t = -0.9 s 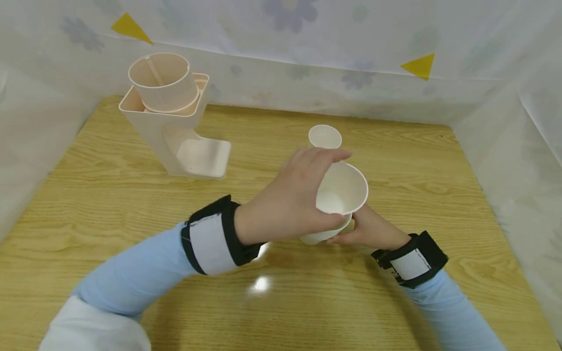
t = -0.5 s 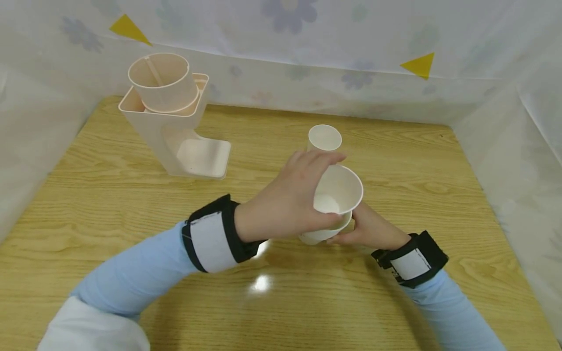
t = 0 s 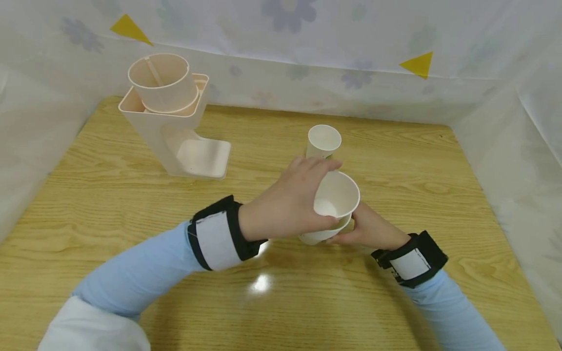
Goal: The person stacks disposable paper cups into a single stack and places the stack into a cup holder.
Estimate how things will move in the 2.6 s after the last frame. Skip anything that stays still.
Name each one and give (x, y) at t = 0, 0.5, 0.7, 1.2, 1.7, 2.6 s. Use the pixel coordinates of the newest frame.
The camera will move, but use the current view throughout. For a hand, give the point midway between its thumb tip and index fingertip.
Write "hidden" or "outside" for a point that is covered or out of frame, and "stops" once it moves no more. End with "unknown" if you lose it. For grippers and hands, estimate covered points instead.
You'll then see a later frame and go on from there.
white paper cup: (331, 200) (331, 203) (329, 205) (329, 208) stops
left hand: (343, 193) (341, 196) (340, 198) (339, 201) (338, 204) (341, 193)

